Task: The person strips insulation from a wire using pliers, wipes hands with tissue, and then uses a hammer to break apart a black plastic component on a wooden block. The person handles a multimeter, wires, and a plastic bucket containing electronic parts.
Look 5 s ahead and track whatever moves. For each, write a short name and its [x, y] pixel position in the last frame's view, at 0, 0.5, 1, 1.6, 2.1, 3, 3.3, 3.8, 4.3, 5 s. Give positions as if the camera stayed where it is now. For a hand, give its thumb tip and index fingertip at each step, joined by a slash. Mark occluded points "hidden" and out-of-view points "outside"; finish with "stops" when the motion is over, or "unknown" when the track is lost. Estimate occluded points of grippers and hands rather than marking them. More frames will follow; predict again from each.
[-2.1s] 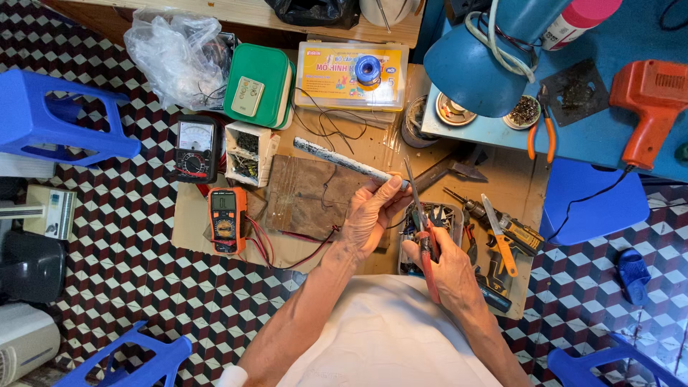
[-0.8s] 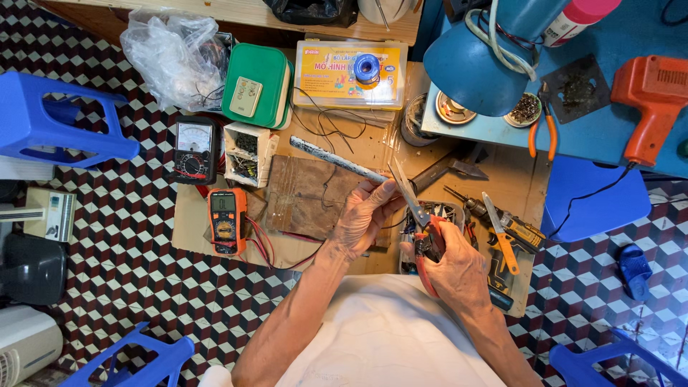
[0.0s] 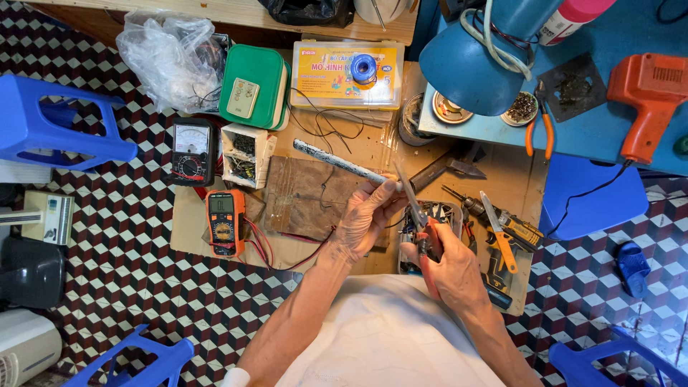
long white speckled strip: [344, 164] [335, 164] [335, 166] [342, 168] [348, 171] [324, 180] [325, 178] [316, 166] [342, 173] outside
red-handled scissors: [423, 230] [439, 229] [428, 231] [415, 231] [415, 228] [421, 229] [422, 232] [395, 228] [384, 220] [384, 220]
left hand: [387, 185]/[394, 184] [379, 179]/[388, 181] [383, 180]/[387, 180] [388, 194]/[394, 194] [397, 199]/[400, 200] [371, 187]/[383, 187] [377, 190]/[389, 194] [345, 199]/[344, 191] [314, 177]/[309, 156] outside
right hand: [405, 250]/[425, 231] [423, 239]/[423, 247] [414, 240]/[418, 256] [401, 237]/[402, 249] [401, 233]/[404, 249] [417, 234]/[404, 252] [414, 240]/[408, 255] [401, 243]/[409, 220] [319, 164]/[335, 145] outside

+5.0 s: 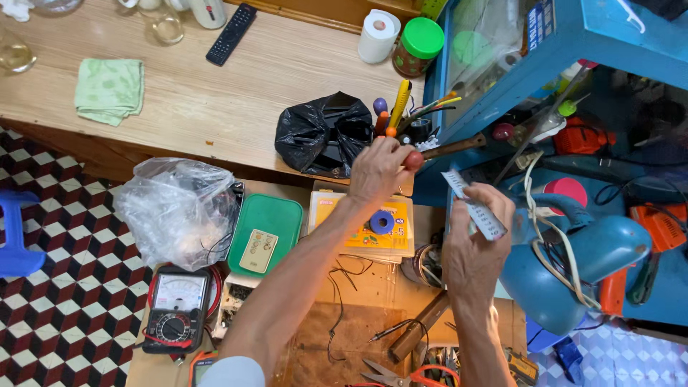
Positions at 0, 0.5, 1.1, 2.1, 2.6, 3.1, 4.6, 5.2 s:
long white speckled strip: [473, 204] [452, 149] [433, 158] [418, 158] hidden hidden hidden hidden
left hand: [417, 168]/[413, 149] [423, 132]/[420, 118] [401, 155]/[405, 120] [391, 160]/[388, 122] [375, 333]/[383, 318] outside outside [294, 378]/[306, 378]
right hand: [460, 199]/[468, 190] [438, 143]/[442, 146] [425, 155]/[425, 158] [403, 155]/[404, 160] [385, 361]/[384, 319] outside outside outside

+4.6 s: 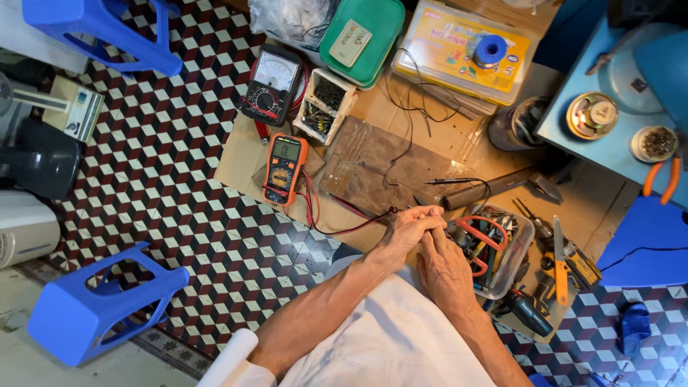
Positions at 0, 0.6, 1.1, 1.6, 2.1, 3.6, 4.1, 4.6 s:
left hand: [443, 219]/[440, 224] [367, 172]/[376, 184] [391, 118]/[393, 114] [404, 193]/[398, 168] [422, 175]/[413, 171] [331, 204]/[330, 181] [196, 215]/[208, 201] [152, 94]/[165, 81]
right hand: [421, 259]/[423, 230] [430, 223]/[440, 203] [436, 218]/[448, 200] [447, 226]/[464, 212] [477, 224]/[500, 208] [365, 208]/[380, 165] [232, 197]/[225, 166] [216, 114]/[232, 91]

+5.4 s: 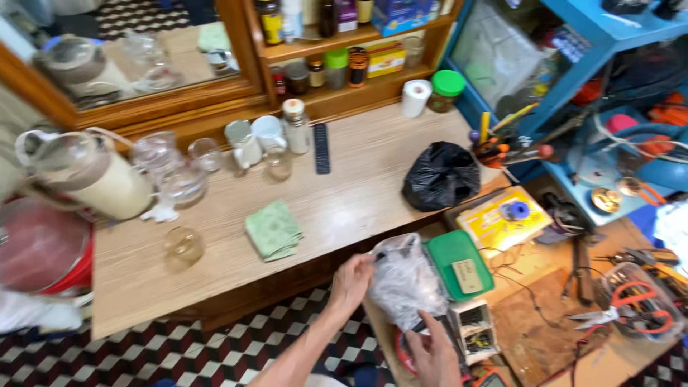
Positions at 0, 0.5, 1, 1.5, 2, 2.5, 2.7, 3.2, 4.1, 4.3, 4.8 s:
toilet paper roll: [415, 98] [415, 98] [406, 104] [387, 137] [389, 131] [397, 120] [403, 125] [406, 95] stops
piece of white tissue: hidden hidden hidden [402, 126] [431, 139] [425, 106] [412, 122] [417, 162] outside outside outside
left hand: [370, 268]/[372, 262] [397, 113]/[394, 102] [400, 111]/[404, 104] [379, 139]/[381, 136] [386, 131]/[391, 119] [388, 114]/[399, 107] [391, 114]/[401, 111] [414, 152]/[427, 149] outside outside outside
right hand: [410, 335]/[423, 312] [398, 236]/[411, 227] [395, 169]/[400, 170] [401, 125]/[417, 136] [429, 142]/[421, 147] [432, 110]/[426, 117] [425, 124]/[425, 127] [424, 171]/[434, 163] outside outside outside

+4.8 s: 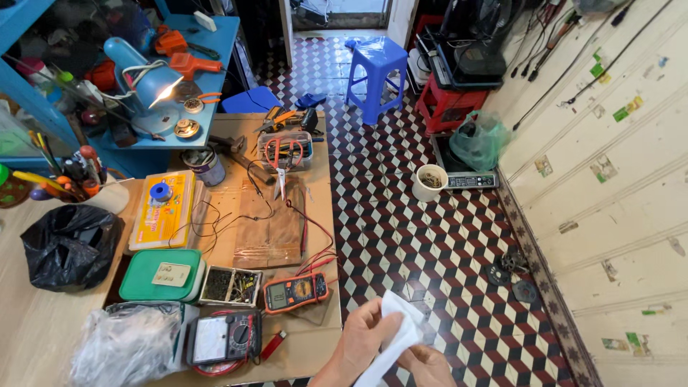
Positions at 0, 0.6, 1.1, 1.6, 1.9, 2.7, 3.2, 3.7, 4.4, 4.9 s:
red-handled scissors: [282, 168] [282, 168] [282, 168] [282, 168] [282, 168] [282, 168] [282, 168] [282, 168] [273, 141] [219, 144]
piece of white tissue: [398, 333] [401, 256] [426, 219] [364, 173] [323, 158] [284, 167] [257, 222] [244, 242] [236, 255] [236, 255]
left hand: [399, 313]/[397, 310] [407, 241]/[403, 237] [416, 184]/[410, 180] [347, 148]/[338, 149] [298, 149]/[291, 152] [267, 146]/[251, 145] [233, 209]/[226, 205] [235, 248]/[235, 250] [267, 178]/[247, 177] [229, 159]/[216, 155]
right hand: [403, 347]/[398, 344] [416, 223]/[411, 217] [412, 170]/[405, 178] [350, 130]/[341, 141] [314, 119]/[313, 133] [261, 151]/[260, 159] [271, 125]/[269, 128] [282, 143]/[270, 140] [297, 136]/[280, 139] [238, 145]/[219, 147]

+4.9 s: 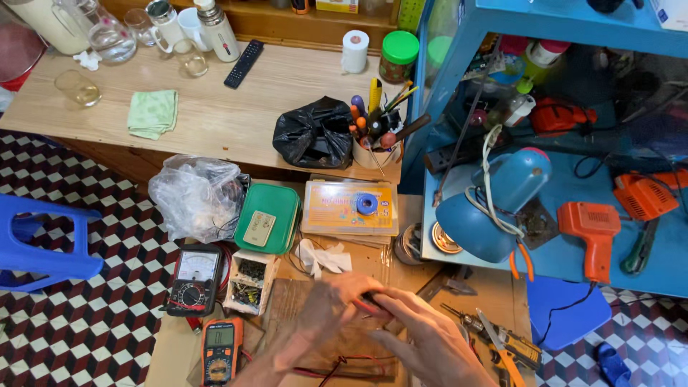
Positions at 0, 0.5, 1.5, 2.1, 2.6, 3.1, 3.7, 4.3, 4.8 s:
red-handled scissors: [371, 305] [388, 92] [396, 110] hidden hidden hidden hidden hidden hidden
flat dark green tool: hidden hidden hidden [478, 345] [478, 345] [468, 372] [475, 379] [452, 382] outside
left hand: [371, 304]/[379, 285] [330, 284]/[315, 258] [366, 188]/[356, 165] unknown
right hand: [385, 329]/[386, 296] [405, 68]/[414, 61] [399, 102]/[409, 104] [417, 341]/[426, 327] [445, 380]/[467, 370] [469, 384]/[472, 375] outside [464, 383]/[446, 381] outside/[437, 384]

